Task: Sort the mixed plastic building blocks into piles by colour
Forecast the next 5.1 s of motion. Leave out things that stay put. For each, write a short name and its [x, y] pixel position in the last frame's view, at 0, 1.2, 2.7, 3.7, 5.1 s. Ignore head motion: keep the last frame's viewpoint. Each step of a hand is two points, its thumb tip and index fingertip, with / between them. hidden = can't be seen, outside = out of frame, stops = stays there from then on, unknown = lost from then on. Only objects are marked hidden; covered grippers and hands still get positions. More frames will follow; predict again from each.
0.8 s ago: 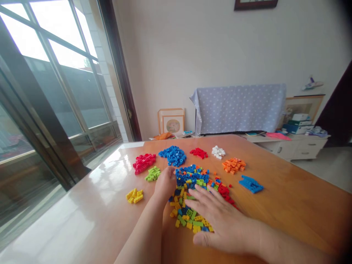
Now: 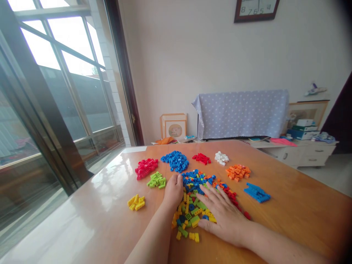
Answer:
heap of mixed-colour blocks: [202, 204] [193, 198] stops
right hand: [202, 223]/[196, 196] [214, 178]/[212, 178] [188, 161]/[188, 163] [194, 168]/[194, 169] [189, 180]/[185, 182]

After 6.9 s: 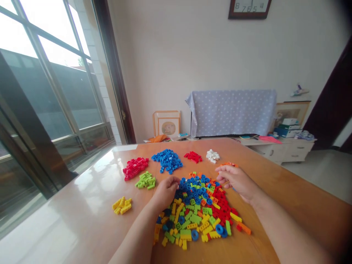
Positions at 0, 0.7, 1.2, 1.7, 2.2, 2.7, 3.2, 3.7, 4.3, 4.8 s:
left hand: [177, 184]/[180, 184] [184, 177]/[182, 176] [216, 206]/[218, 203] [245, 247]/[242, 234] [241, 244]/[242, 233] [231, 227]/[234, 221] [146, 191]/[148, 190] [145, 194]/[148, 193] [153, 194]/[156, 191] [186, 216]/[184, 217]
right hand: [220, 173]/[216, 173] [224, 170]/[230, 178] [221, 169]/[223, 177] [219, 173]/[221, 179] [217, 174]/[220, 181] [217, 175]/[221, 183] stops

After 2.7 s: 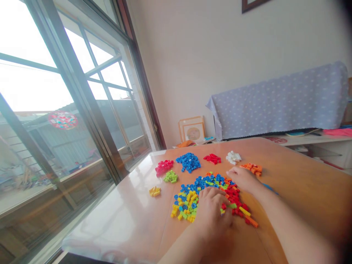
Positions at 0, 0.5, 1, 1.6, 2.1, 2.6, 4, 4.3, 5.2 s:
left hand: [227, 210]/[230, 206] [168, 180]/[170, 181] [167, 183]/[170, 183] [173, 183]/[176, 183] [194, 199]/[193, 200] [171, 190]/[171, 189] [161, 189]/[160, 185] [162, 189]/[158, 183] [184, 184]/[185, 180]
right hand: [227, 173]/[232, 180] [227, 173]/[232, 179] [226, 173]/[232, 179] [227, 173]/[232, 179] [226, 175]/[231, 181] [225, 176]/[230, 182] [224, 180]/[226, 185] [224, 179]/[226, 184] [227, 172]/[232, 179]

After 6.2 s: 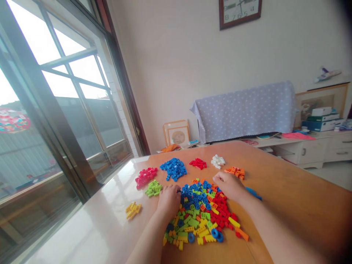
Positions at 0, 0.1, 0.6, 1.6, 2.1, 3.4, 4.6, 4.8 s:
left hand: [179, 194]/[181, 191] [178, 192]/[180, 188] [174, 194]/[178, 189] [168, 177]/[169, 175] unknown
right hand: [215, 178]/[219, 185] [214, 179]/[218, 186] [213, 181]/[217, 188] [212, 179]/[217, 187] [212, 179]/[216, 185] [212, 180]/[217, 187] [213, 187]/[214, 192] [212, 187]/[214, 192]

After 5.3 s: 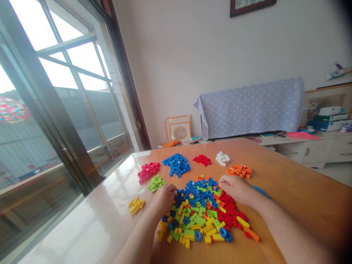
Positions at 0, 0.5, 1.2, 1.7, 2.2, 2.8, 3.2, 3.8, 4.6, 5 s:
pile of long blue blocks: [261, 193] [261, 193] [261, 193] [261, 193] [249, 192] [263, 193] [265, 191] [271, 197] stops
right hand: [221, 186]/[222, 189] [236, 176]/[232, 174] [245, 169]/[245, 174] [252, 163]/[248, 161] [243, 193]/[241, 186] [256, 190]/[255, 184] [257, 188]/[255, 182] [236, 203]/[239, 209] [240, 204]/[233, 202] [239, 202]/[235, 203]

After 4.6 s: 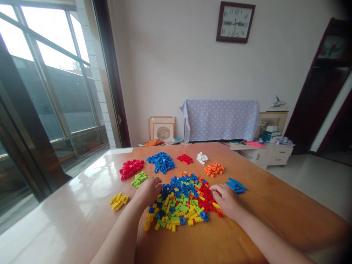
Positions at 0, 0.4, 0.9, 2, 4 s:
right hand: [216, 192]/[210, 192] [215, 191]/[212, 192] [217, 191]/[217, 196] [210, 201]/[211, 203] [196, 180]/[193, 181]

